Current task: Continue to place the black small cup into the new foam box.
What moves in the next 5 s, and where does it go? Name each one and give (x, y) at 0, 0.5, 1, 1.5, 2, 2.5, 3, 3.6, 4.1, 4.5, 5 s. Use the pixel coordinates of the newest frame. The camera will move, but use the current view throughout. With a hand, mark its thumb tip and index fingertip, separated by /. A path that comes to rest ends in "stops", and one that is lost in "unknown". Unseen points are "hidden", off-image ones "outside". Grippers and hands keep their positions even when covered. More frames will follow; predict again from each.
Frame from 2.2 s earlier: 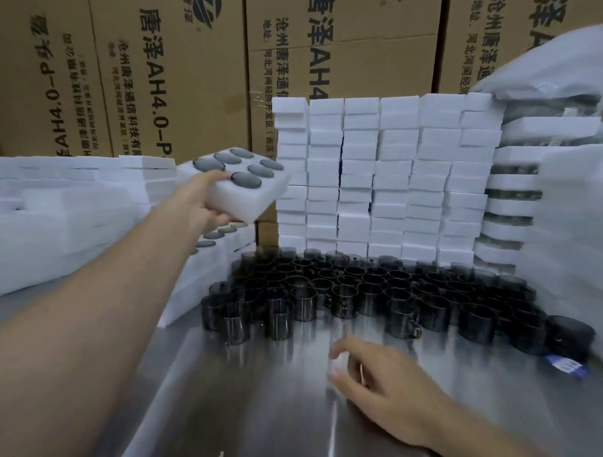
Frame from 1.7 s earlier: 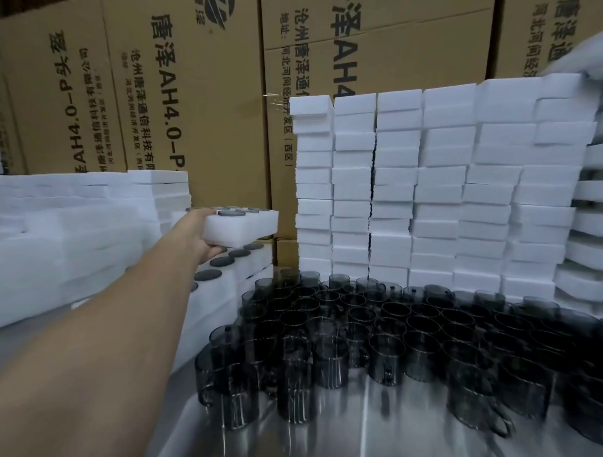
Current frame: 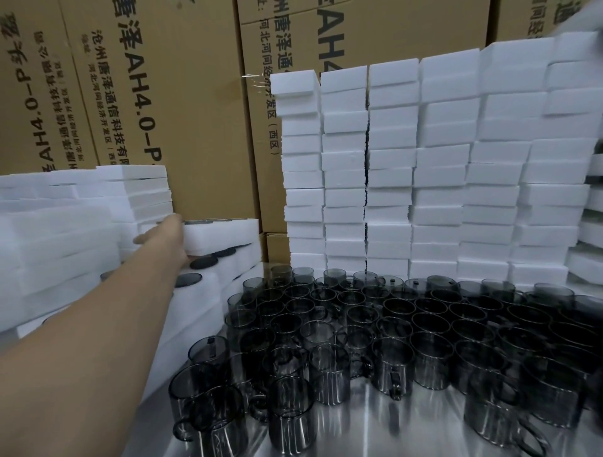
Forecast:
white six-slot foam box: hidden hidden outside outside outside outside outside outside outside (519, 331) outside

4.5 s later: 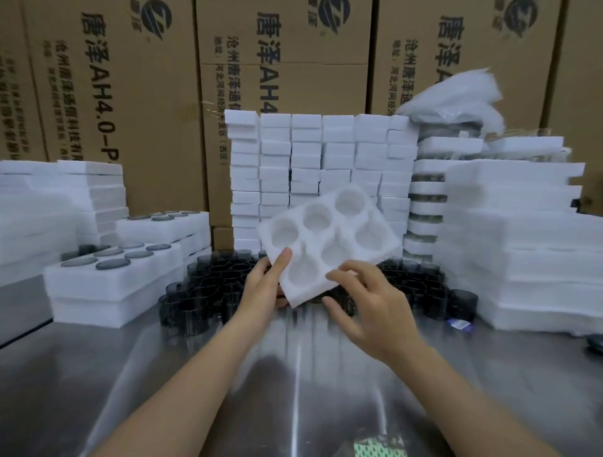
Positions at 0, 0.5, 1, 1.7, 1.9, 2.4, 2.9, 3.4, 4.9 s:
white six-slot foam box: (328, 241) (344, 335) (337, 328) stops
small black glass cup: (258, 293) (258, 293) (258, 293) (258, 293) (258, 293) (258, 293) (260, 291) (323, 262) (341, 255)
left hand: (290, 247)/(290, 253) (295, 306)/(288, 322) (289, 294)/(282, 287) (238, 286)/(223, 280) (241, 291)/(228, 279) (263, 311)/(253, 309) (275, 306)/(257, 282) (334, 278)/(331, 242) (355, 257)/(342, 245)
right hand: (330, 293)/(334, 273) (384, 291)/(381, 300) (381, 294)/(377, 292) (370, 309)/(361, 299) (370, 309)/(360, 300) (369, 307)/(360, 299) (369, 307)/(361, 300) (364, 289)/(360, 279) (349, 282)/(358, 249)

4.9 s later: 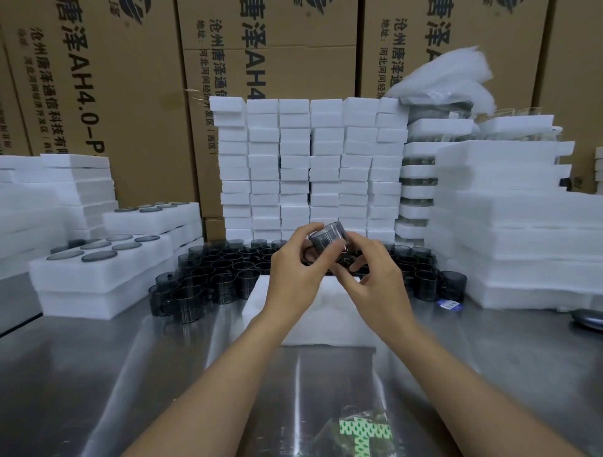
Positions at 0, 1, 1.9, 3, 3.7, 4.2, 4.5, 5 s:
white six-slot foam box: (316, 313) (316, 313) (316, 313) (316, 313) (316, 313) (302, 318) (311, 325) (311, 325)
small black glass cup: (328, 239) (331, 247) (340, 238) (330, 235) (334, 237) (366, 262) (353, 267) (346, 279)
left hand: (339, 240)/(328, 229) (322, 235)/(318, 237) (320, 224)/(339, 229) (321, 226)/(327, 229) (324, 234)/(326, 234) (317, 285)/(316, 287) (322, 288)/(318, 298) (330, 279)/(334, 280)
right hand: (334, 265)/(343, 232) (324, 273)/(341, 234) (353, 240)/(321, 258) (337, 246)/(347, 233) (349, 236)/(329, 243) (359, 252)/(362, 254) (349, 265)/(352, 252) (349, 279)/(344, 260)

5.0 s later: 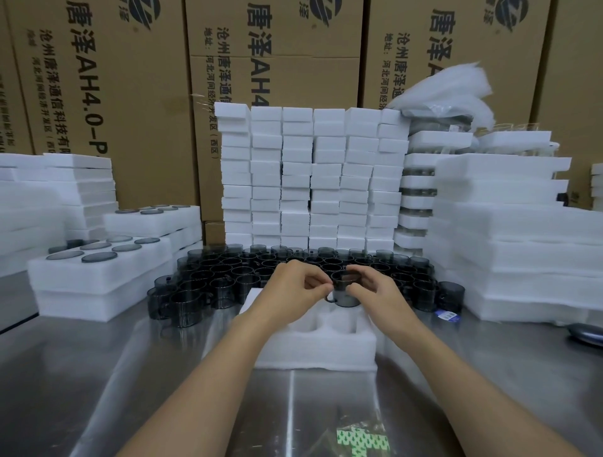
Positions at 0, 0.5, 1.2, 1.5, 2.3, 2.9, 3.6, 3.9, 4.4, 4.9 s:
small black glass cup: (346, 287) (344, 289) (344, 290) (343, 295) (339, 300) stops
small black glass cup: (425, 295) (425, 295) (425, 295) (425, 295) (424, 291) (423, 288) (326, 255) (331, 248) (344, 238) (342, 248)
left hand: (329, 286)/(333, 288) (333, 290)/(331, 295) (334, 295)/(333, 298) (336, 302)/(332, 307) (344, 312)/(342, 292) (343, 309)/(342, 298) (325, 272)/(323, 232) (329, 268)/(324, 227) (336, 265)/(326, 222) (327, 245)/(330, 268)
right hand: (349, 287)/(344, 268) (358, 288)/(340, 269) (360, 280)/(340, 269) (349, 286)/(339, 282) (399, 297)/(408, 273) (422, 291)/(414, 279) (332, 274)/(325, 257) (334, 271)/(353, 229) (339, 261)/(352, 232) (327, 275)/(347, 239)

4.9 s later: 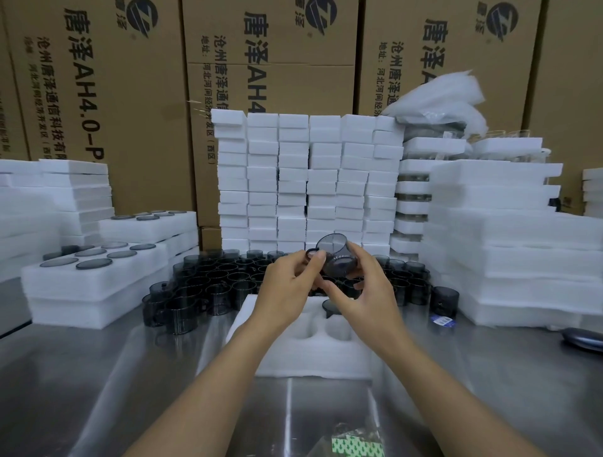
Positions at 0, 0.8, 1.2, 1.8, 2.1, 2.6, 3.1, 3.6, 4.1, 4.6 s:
small black glass cup: (335, 255) (339, 257) (341, 243) (327, 248) (327, 247) (329, 246) (324, 250) (304, 279) (300, 294) (300, 293)
left hand: (322, 251)/(326, 274) (329, 260)/(332, 272) (307, 236)/(329, 239) (309, 231)/(329, 243) (318, 236)/(331, 243) (320, 238)/(326, 242) (319, 240)/(325, 244) (314, 277)/(303, 254) (312, 293)/(304, 274) (311, 296)/(303, 270)
right hand: (322, 281)/(341, 245) (327, 275)/(348, 239) (352, 247)/(329, 256) (333, 258)/(322, 256) (345, 246)/(313, 258) (339, 249)/(321, 251) (344, 250)/(313, 270) (349, 263)/(342, 269) (347, 271)/(343, 283) (352, 274)/(349, 288)

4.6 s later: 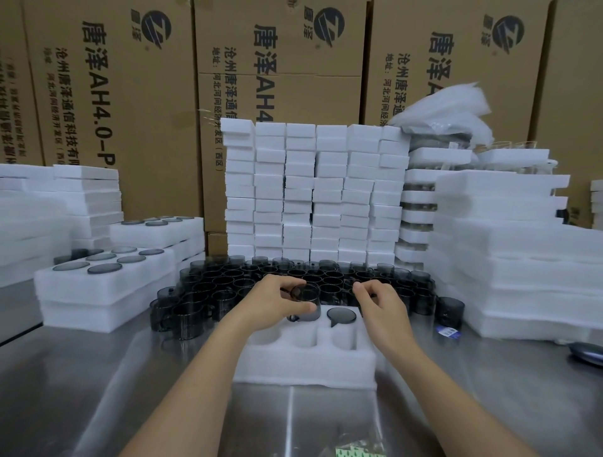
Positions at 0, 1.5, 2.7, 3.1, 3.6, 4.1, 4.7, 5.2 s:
small black glass cup: (305, 302) (307, 308) (310, 314) stops
small black glass cup: hidden (386, 309) (377, 283) (338, 271) (329, 258) (330, 250) (323, 273) (339, 260)
left hand: (317, 304)/(308, 278) (325, 312)/(317, 281) (347, 328)/(330, 292) (333, 296)/(323, 244) (332, 276)/(317, 246) (337, 272)/(320, 245) (308, 243)/(301, 297) (330, 259)/(333, 264)
right hand: (357, 283)/(354, 298) (373, 319)/(385, 296) (369, 288)/(366, 283) (342, 288)/(339, 280) (344, 283)/(355, 247) (341, 287)/(350, 246) (326, 293)/(339, 271) (335, 279)/(352, 253)

